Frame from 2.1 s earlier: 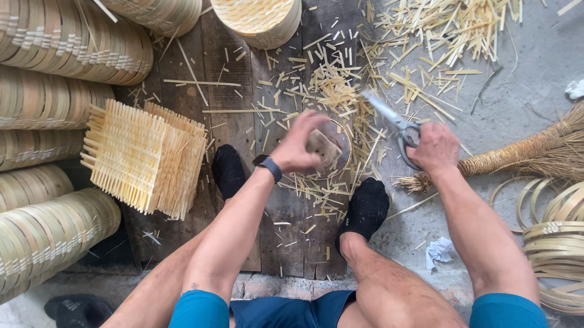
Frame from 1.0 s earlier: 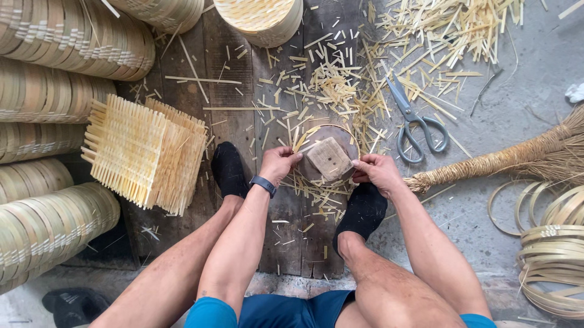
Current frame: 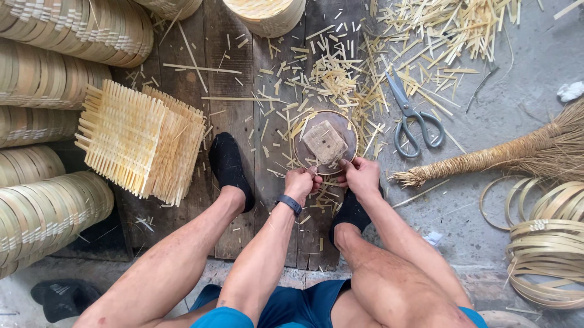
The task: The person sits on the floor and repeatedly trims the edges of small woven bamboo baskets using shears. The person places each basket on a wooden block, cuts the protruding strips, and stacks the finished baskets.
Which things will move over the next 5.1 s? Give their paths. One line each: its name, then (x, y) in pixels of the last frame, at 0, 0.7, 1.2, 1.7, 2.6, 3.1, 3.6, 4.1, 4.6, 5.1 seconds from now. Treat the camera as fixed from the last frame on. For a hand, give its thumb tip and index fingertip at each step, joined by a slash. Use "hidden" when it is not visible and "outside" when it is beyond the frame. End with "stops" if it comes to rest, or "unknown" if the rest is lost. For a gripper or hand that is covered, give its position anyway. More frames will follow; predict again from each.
round wooden mold with block handle: (324, 143) (339, 138) (374, 159) (374, 159) (323, 145) (314, 144) hidden hidden hidden hidden
small round woven basket: (324, 112) (311, 126) (300, 137) (293, 10) outside stops
woven bamboo basket piece: (122, 137) (122, 137) (122, 137) (122, 137) (122, 137) (127, 134) (293, 140) (308, 138) stops
thin bamboo hoop: (506, 202) (506, 202) (506, 202) (506, 202) (506, 202) (506, 202) (506, 202) (506, 202) (506, 202) (478, 202)
left hand: (315, 167)/(318, 174) (319, 135)/(320, 128) (308, 139)/(296, 124) (281, 62)/(294, 52) (297, 131)/(299, 129) (160, 142)/(139, 129) (291, 178)/(300, 169) (280, 142)/(275, 135) (276, 136)/(256, 125) (259, 135)/(245, 124)
right hand: (341, 161)/(340, 165) (334, 160)/(356, 139) (384, 163)/(385, 149) (384, 165)/(386, 152) (356, 140)/(338, 138) (345, 158)/(340, 162) (349, 145)/(340, 142) (337, 147)/(343, 143) (442, 158)/(460, 158) (450, 197)/(448, 198)

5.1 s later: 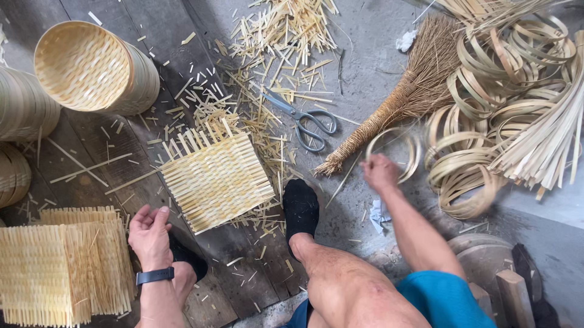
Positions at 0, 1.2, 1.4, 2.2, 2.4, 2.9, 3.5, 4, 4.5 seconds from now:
thin bamboo hoop: (392, 156) (260, 192) (266, 230) (234, 247) (156, 203) (212, 216) (219, 185) (223, 181) (226, 178)
coiled bamboo hoops: (400, 155) (371, 177) stops
left hand: (166, 209)/(148, 206) (179, 221)/(206, 209) (198, 248)/(217, 262) (141, 252)/(172, 256) (35, 281)/(70, 281) (120, 230)/(134, 252) (170, 209)/(168, 204) (181, 207)/(176, 204) (185, 204)/(180, 203)
right hand: (365, 166)/(365, 167) (262, 236)/(266, 189) (211, 277)/(191, 258) (147, 288)/(148, 263) (193, 207)/(177, 222) (196, 192)/(225, 217) (231, 183)/(237, 177) (237, 179)/(238, 170) (240, 176)/(242, 168)

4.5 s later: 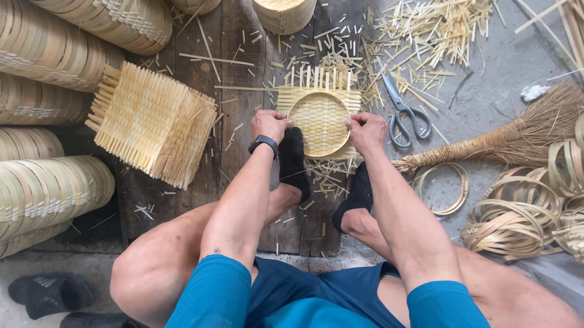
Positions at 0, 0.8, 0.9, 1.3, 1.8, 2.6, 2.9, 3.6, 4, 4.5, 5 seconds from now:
round wooden mold with block handle: hidden hidden hidden hidden hidden hidden hidden (340, 109) (322, 133) (332, 128) (341, 130)
woven bamboo basket piece: (318, 121) (326, 115) (328, 116) (328, 117) (324, 112) (326, 120) (316, 127) (352, 132) (305, 137) (334, 105) (362, 130)
left hand: (289, 121)/(284, 118) (317, 92)/(315, 84) (322, 89)/(321, 85) (321, 88)/(319, 87) (319, 86)/(319, 83) (308, 97)/(297, 92) (291, 112)/(288, 121) (329, 133)/(329, 133) (291, 137)/(292, 135) (288, 119)/(286, 114) (328, 152)/(339, 114)
right hand: (349, 121)/(353, 116) (313, 145)/(313, 161) (312, 148)/(311, 159) (321, 151)/(317, 160) (333, 111)/(337, 108) (311, 87)/(322, 93) (301, 93)/(316, 97) (425, 135)/(430, 128) (319, 151)/(332, 107) (321, 148)/(328, 108) (405, 145)/(416, 128)

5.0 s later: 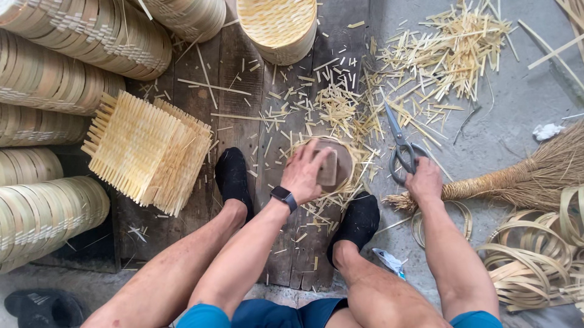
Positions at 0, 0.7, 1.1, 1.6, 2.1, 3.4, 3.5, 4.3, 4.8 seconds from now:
large metal shears: (401, 143) (355, 185) (370, 167) (364, 158) (363, 155) (363, 152) (366, 157) (362, 156) (363, 154)
woven bamboo basket piece: (351, 166) (322, 133) (324, 133) (325, 137) (323, 130) (322, 132) (320, 132) (320, 134) (318, 130)
left hand: (317, 186)/(328, 148) (329, 175)/(321, 141) (325, 175)/(329, 144) (316, 174)/(336, 150) (332, 175)/(319, 140) (331, 177)/(322, 140) (326, 178)/(320, 141) (317, 182)/(331, 147) (330, 173)/(307, 138)
right hand: (406, 175)/(419, 158) (343, 197)/(350, 206) (369, 182)/(388, 172) (370, 171)/(389, 164) (373, 166)/(385, 161) (374, 166)/(386, 158) (379, 166)/(389, 159) stops

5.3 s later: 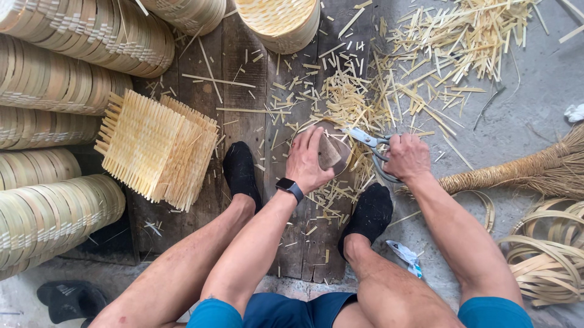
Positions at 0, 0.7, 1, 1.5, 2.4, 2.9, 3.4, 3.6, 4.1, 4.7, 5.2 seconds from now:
large metal shears: (372, 142) (379, 145) (367, 147) (418, 126) stops
round wooden mold with block handle: (326, 150) (325, 152) (328, 159) (328, 166) (328, 166) (328, 166) (332, 162) (333, 161) (328, 162) (344, 164) (416, 157)
woven bamboo basket piece: (323, 121) (323, 122) (319, 130) (330, 126) (347, 142) (331, 130) (333, 127) (333, 126) (323, 125) (317, 136) (313, 146)
left hand: (330, 169)/(320, 128) (327, 173)/(330, 134) (321, 181)/(341, 148) (308, 130)/(304, 125) (332, 142)/(333, 138) (308, 156)/(304, 158) (309, 156)/(310, 158) (321, 176)/(324, 179) (310, 168)/(310, 168) (321, 147)/(324, 139) (304, 135)/(291, 126)
right hand: (390, 152)/(397, 145) (391, 154)/(401, 151) (381, 162)/(393, 149) (393, 155)/(421, 136) (358, 160)/(361, 151) (358, 166)/(360, 167) (366, 164)/(363, 164) (358, 171)/(355, 173) (356, 167)/(362, 159) (337, 175)/(363, 149) (399, 166)/(441, 142)

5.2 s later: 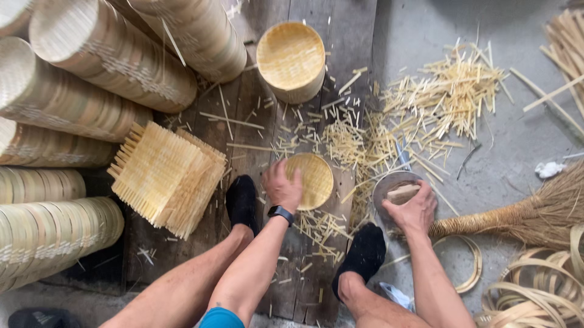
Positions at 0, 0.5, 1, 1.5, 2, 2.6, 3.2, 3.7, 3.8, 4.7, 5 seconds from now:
round wooden mold with block handle: (399, 194) (394, 198) (394, 195) (396, 193) (336, 188) (310, 187) hidden hidden hidden hidden hidden
woven bamboo basket piece: (307, 181) (304, 176) (290, 41) (291, 44) (284, 51) stops
square woven bamboo mat: (155, 171) (155, 171) (155, 171) (155, 171) (155, 171) (157, 171) (297, 180) (317, 177) stops
coiled bamboo hoops: (454, 264) (454, 264) (454, 264) (454, 264) (454, 264) (454, 264) (454, 264) (454, 264) (454, 264) (444, 257) (438, 264)
left hand: (299, 171)/(287, 162) (314, 207)/(316, 195) (290, 82)/(298, 75) (293, 79)/(299, 74) (313, 176)/(311, 168) (175, 178)/(156, 169) (295, 217)/(303, 208) (285, 180)/(283, 176) (288, 180)/(285, 177) (261, 172)/(252, 165) (289, 170)/(283, 157)
right hand: (384, 203)/(420, 182) (382, 203)/(416, 182) (382, 202)/(416, 180) (382, 201)/(416, 179) (365, 186)/(351, 183) (332, 200)/(327, 209) (350, 190)/(340, 188) (342, 190)/(345, 185) (343, 189)/(347, 183) (471, 253)/(477, 252) (460, 258)/(469, 253)

